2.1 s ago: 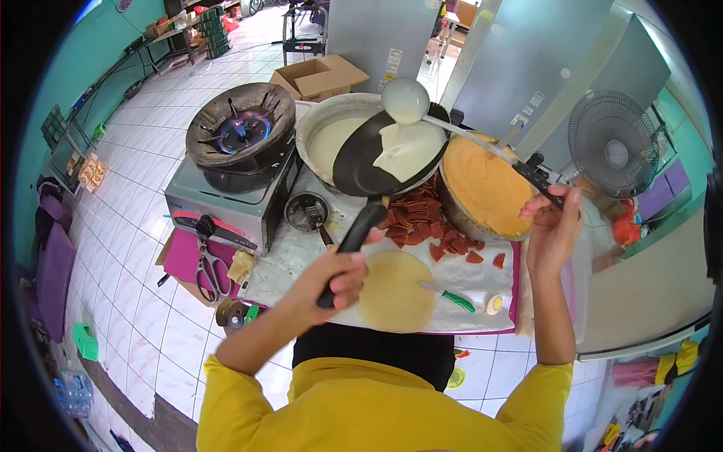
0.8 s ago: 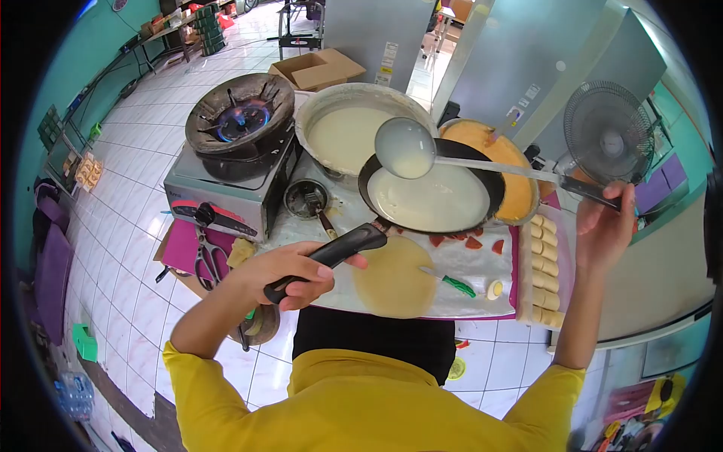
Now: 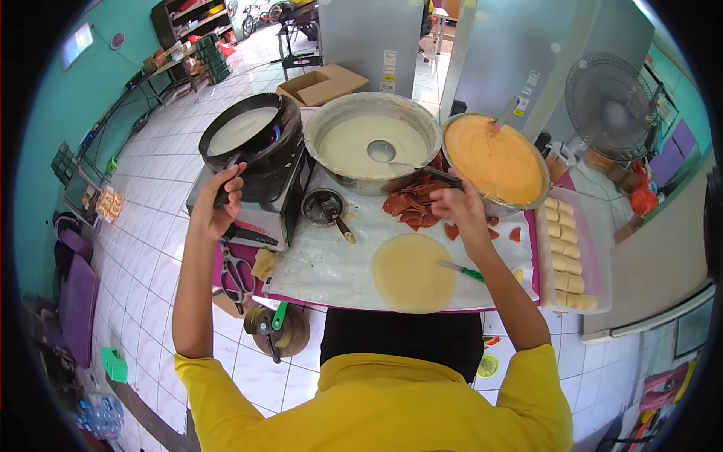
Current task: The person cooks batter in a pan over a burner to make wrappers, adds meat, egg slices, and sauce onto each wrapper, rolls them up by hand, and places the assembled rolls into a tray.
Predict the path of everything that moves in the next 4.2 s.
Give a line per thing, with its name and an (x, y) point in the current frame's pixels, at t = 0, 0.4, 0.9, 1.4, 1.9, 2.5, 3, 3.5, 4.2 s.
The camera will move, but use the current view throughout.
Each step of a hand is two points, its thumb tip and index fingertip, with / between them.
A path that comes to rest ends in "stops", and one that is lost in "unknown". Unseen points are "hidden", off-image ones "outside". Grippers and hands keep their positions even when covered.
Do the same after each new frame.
metal ladle with black handle: (411, 166) (394, 157) stops
green-handled knife: (462, 270) (462, 272) (484, 236) (485, 235) (482, 234) (478, 231) (546, 261) (513, 302) (506, 304)
thin yellow crepe wrapper: (413, 273) (413, 273) (421, 275) (418, 280) (433, 233) (424, 269) stops
boiled egg piece: (517, 276) (517, 276) (517, 276) (517, 276) (517, 276) (517, 276) (517, 276) (501, 281) (501, 284)
left hand: (232, 166)/(244, 164) (241, 178)/(271, 166) (406, 254)/(401, 235) (397, 255)/(396, 253) (405, 216)/(407, 212) (385, 302)/(395, 289) (508, 278)/(519, 260) (502, 286)/(502, 276) (502, 286)/(500, 278)
right hand: (447, 189)/(442, 179) (471, 280)/(473, 271) (457, 257)/(462, 237) (446, 271)/(444, 265) (470, 222)/(466, 217) (490, 248)/(491, 234) (546, 276)/(545, 266) (504, 315)/(515, 302) (500, 318)/(506, 307)

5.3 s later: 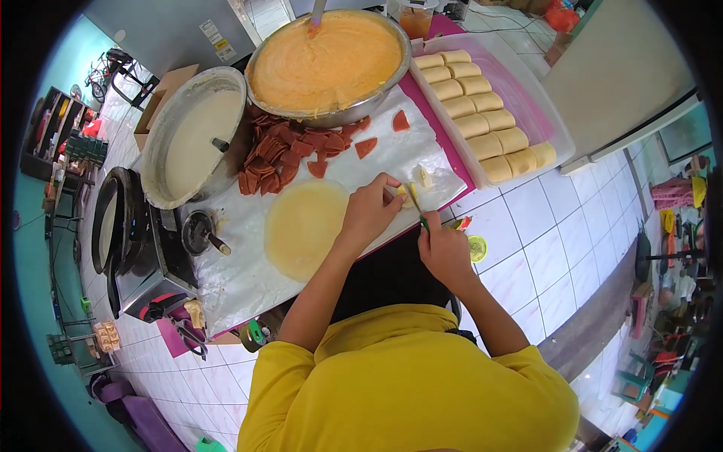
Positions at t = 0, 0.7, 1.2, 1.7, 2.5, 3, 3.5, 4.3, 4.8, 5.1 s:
green-handled knife: (421, 216) (411, 221) (397, 224) (361, 197) stops
boiled egg piece: (403, 195) (397, 199) (375, 205) (311, 259) (316, 254) (316, 254) (316, 254) (316, 254) (316, 254) hidden
metal spoon: hidden hidden hidden hidden (335, 85) (359, 77) (373, 75) (326, 203) (319, 210) (310, 217)
red meat slice: hidden hidden hidden hidden hidden hidden (301, 163) (299, 231) (309, 238) (313, 247)
left hand: (402, 197)/(394, 187) (398, 198)/(391, 193) (378, 206)/(372, 191) (312, 262)/(297, 238) (305, 242)/(302, 231) (312, 172)/(316, 163) (304, 168)/(304, 156) (292, 239)/(291, 232) (303, 248)/(305, 241) (304, 258)/(308, 250)
right hand: (423, 230)/(427, 216) (415, 235)/(416, 219) (401, 242)/(400, 228) (372, 205)/(369, 187) (344, 81)/(340, 74) (417, 40)/(401, 45) (433, 43)/(422, 48) (344, 152)/(341, 165) (335, 163)/(331, 171) (333, 171)/(330, 178)

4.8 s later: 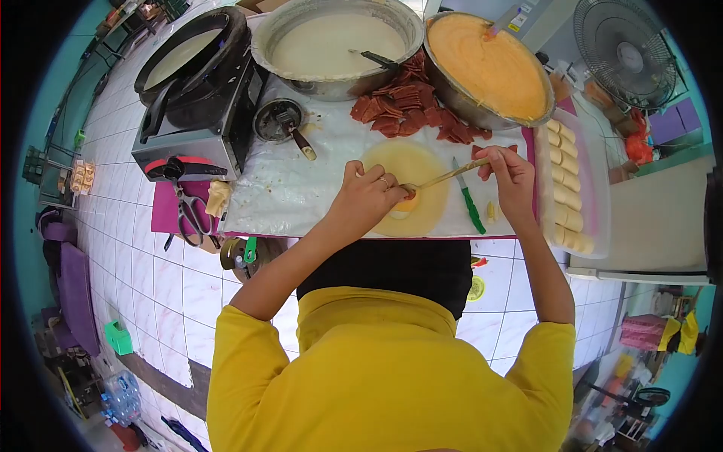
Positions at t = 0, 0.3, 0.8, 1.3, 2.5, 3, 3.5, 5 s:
thin yellow crepe wrapper: (403, 188) (403, 188) (403, 188) (403, 187) (415, 197) (403, 195) stops
metal spoon: (445, 177) (443, 178) (522, 85) hidden hidden hidden hidden hidden
left hand: (398, 200)/(403, 195) (393, 209)/(401, 204) (344, 200)/(358, 194) (352, 192)/(354, 188) (444, 183)/(446, 177) (420, 169)/(422, 164) (402, 180)/(404, 160) (388, 235)/(393, 228)
right hand: (490, 152)/(476, 155) (495, 158)/(481, 160) (576, 104)/(566, 97) (360, 202)/(377, 193) (465, 192)/(470, 173) (416, 224)/(416, 215) (412, 235)/(411, 223) (413, 238)/(411, 228)

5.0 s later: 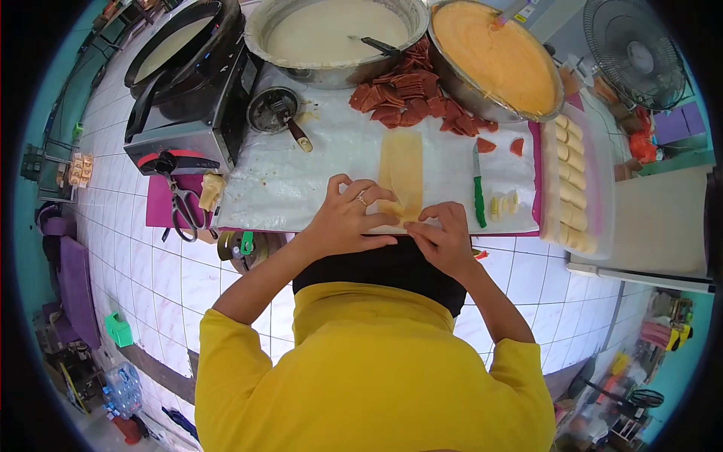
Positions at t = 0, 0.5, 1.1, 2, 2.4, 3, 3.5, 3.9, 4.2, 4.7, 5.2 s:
thin yellow crepe wrapper: (401, 184) (401, 177) (403, 172) (406, 157) (407, 175) (407, 159) (407, 174) (410, 171) (406, 171) (403, 180) (516, 191)
left hand: (386, 231)/(392, 224) (396, 200)/(388, 195) (393, 193)/(394, 174) (395, 173)/(401, 150) (399, 190)/(401, 167) (400, 176)/(398, 149) (405, 191)/(399, 129) (415, 185)/(403, 120) (413, 180)/(385, 120) (378, 196)/(350, 149) (373, 194)/(373, 170)
right hand: (413, 235)/(411, 224) (402, 216)/(400, 200) (413, 194)/(413, 169) (411, 172)/(411, 152) (414, 186)/(412, 169) (416, 174)/(411, 147) (415, 159)/(430, 166) (421, 154)/(434, 161) (425, 153)/(433, 145) (415, 195)/(395, 163) (517, 215)/(506, 180)

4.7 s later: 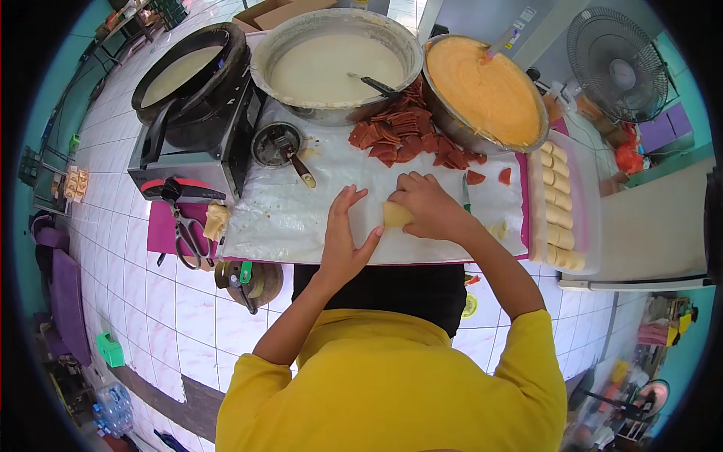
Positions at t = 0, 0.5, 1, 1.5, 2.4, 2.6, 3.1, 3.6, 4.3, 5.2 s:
black frying pan: (181, 72) (181, 72) (181, 72) (181, 72) (181, 68) (187, 43) (304, 64) (415, 151) (425, 171) (374, 183)
green-handled knife: (468, 207) (468, 207) (468, 207) (468, 207) (468, 207) (468, 207) (490, 195) (409, 251) (449, 217) (453, 255)
thin yellow crepe wrapper: (400, 214) (503, 220) (581, 240) stops
thin yellow crepe wrapper: (181, 75) (181, 75) (181, 75) (181, 75) (181, 71) (189, 44) (308, 69) (409, 149) (422, 170) (390, 227)
left hand: (378, 229)/(353, 186) (373, 228)/(373, 205) (378, 228)/(381, 213) (379, 230)/(382, 218) (139, 121)/(167, 100) (163, 159)/(190, 127) (284, 270)/(284, 230) (356, 306)/(362, 277) (362, 312)/(364, 281) (302, 314)/(286, 285)
right hand: (411, 227)/(392, 198) (506, 241)/(496, 210) (583, 256)/(579, 234) (580, 255)/(573, 233) (475, 193)/(478, 188) (479, 212)/(487, 212) (494, 223)/(499, 219) (405, 282)/(420, 252) (418, 216)/(431, 195) (440, 255)/(444, 250)

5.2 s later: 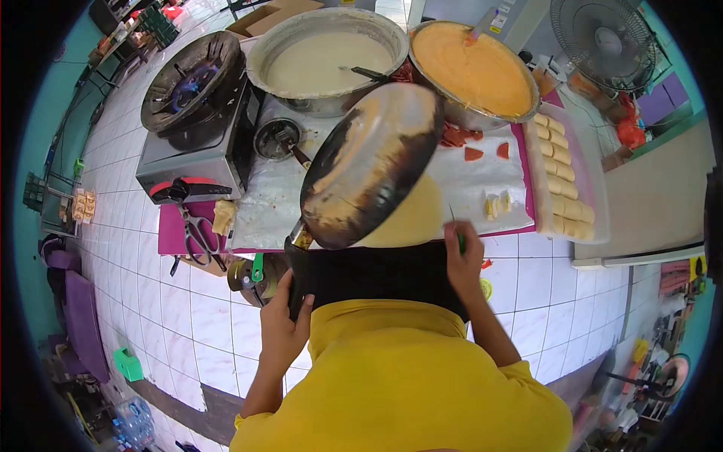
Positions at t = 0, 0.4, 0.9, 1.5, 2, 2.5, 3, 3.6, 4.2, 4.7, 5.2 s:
black frying pan: (373, 165) (208, 100) (156, 118) (193, 57) (295, 34) (324, 34) outside (322, 38) (189, 66) (195, 66) (195, 66)
metal ladle with black handle: (355, 70) (356, 70) (360, 37) (409, 39) (420, 28) outside outside (439, 22) (385, 69) stops
green-handled knife: (458, 229) (461, 198) (464, 161) (464, 161) (464, 161) (464, 161) (464, 161) (464, 161) (464, 161) (464, 161) hidden
thin yellow crepe wrapper: (404, 215) (404, 215) (404, 215) (404, 215) (404, 215) (404, 215) (404, 215) (404, 215) (404, 215) (394, 210) (418, 153)
left hand: (310, 296)/(293, 268) (263, 278)/(259, 246) (221, 258)/(219, 231) (208, 166)/(217, 154) (246, 118)/(270, 125) (315, 157)/(332, 133) (384, 204)/(383, 156) (254, 203)/(271, 169) (160, 121)/(177, 108) (361, 185)/(350, 152) (356, 161)/(357, 156)
right hand: (443, 228)/(448, 224) (360, 97)/(376, 69) outside/(370, 13) (494, 6)/(473, 19) (538, 41)/(510, 40) (571, 59)/(539, 40) (629, 60)/(594, 22) (601, 53)/(566, 39) (402, 109)/(397, 103) (404, 192)/(405, 181) (458, 154)/(460, 145)

